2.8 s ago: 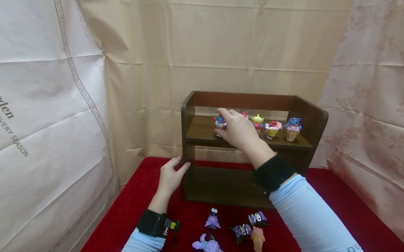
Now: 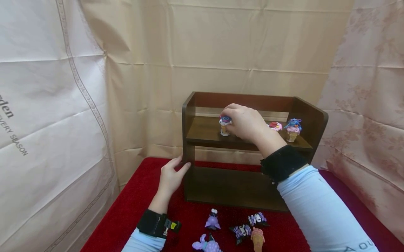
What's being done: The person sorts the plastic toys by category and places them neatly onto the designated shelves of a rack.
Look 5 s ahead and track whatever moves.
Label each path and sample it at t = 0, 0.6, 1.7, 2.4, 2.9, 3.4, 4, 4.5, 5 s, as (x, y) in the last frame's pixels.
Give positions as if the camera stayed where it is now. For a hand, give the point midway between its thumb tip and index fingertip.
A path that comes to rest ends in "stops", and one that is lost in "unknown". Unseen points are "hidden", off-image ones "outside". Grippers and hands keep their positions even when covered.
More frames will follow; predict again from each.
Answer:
right hand: (223, 123) (223, 122) (234, 122) (247, 156) (256, 181) (256, 201) (257, 221) (257, 229) (255, 235)

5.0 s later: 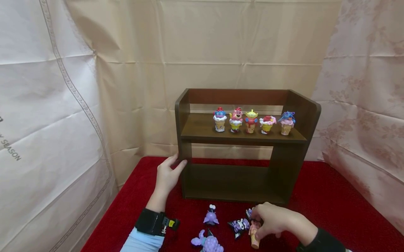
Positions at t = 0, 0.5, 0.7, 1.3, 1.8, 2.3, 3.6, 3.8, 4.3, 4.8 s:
pink swirl ice cream cone toy: (255, 235) (254, 235) (254, 235) (253, 236) (254, 236) (254, 236) (246, 190) (246, 183) (245, 174) (245, 161)
right hand: (253, 229) (252, 231) (252, 232) (252, 233) (252, 234) (251, 232) (246, 188) (247, 181) (246, 172) (246, 160)

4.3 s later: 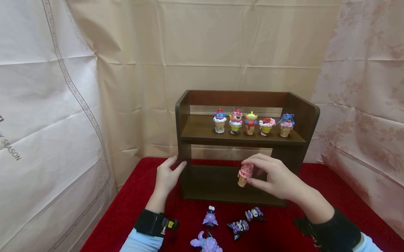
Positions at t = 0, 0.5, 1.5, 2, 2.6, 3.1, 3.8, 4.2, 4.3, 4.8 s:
pink swirl ice cream cone toy: (245, 175) (244, 162) (234, 134) (227, 125) (214, 119) (206, 118) (199, 122) stops
right hand: (245, 173) (246, 161) (236, 133) (229, 123) (214, 118) (205, 116) (199, 119) stops

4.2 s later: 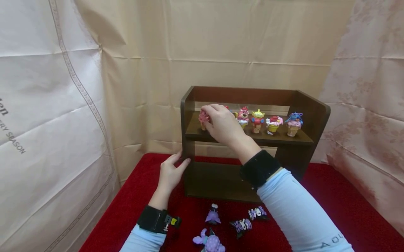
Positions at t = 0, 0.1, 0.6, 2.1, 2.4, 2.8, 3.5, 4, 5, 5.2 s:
right hand: (203, 116) (204, 116) (204, 116) (209, 113) (213, 115) (222, 122) (241, 141) (250, 156) (264, 181) (263, 187)

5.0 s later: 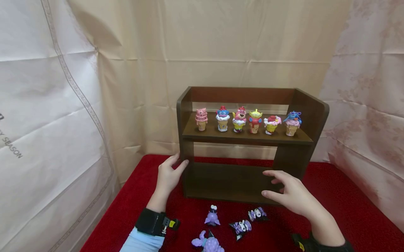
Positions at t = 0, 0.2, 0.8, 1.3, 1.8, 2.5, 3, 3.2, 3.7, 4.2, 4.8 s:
right hand: (262, 182) (262, 187) (263, 200) (262, 207) (258, 212) stops

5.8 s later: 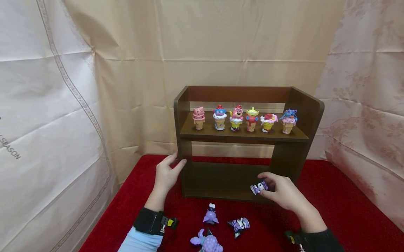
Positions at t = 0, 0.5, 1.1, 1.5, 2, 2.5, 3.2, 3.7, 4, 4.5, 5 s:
purple striped Kuromi figurine with black ears: (260, 187) (265, 180) (267, 177) (266, 176) (265, 178) (266, 183) stops
right hand: (259, 185) (265, 177) (267, 175) (266, 175) (264, 177) (264, 179) (265, 180) (264, 181) (264, 180) (266, 184) (267, 184)

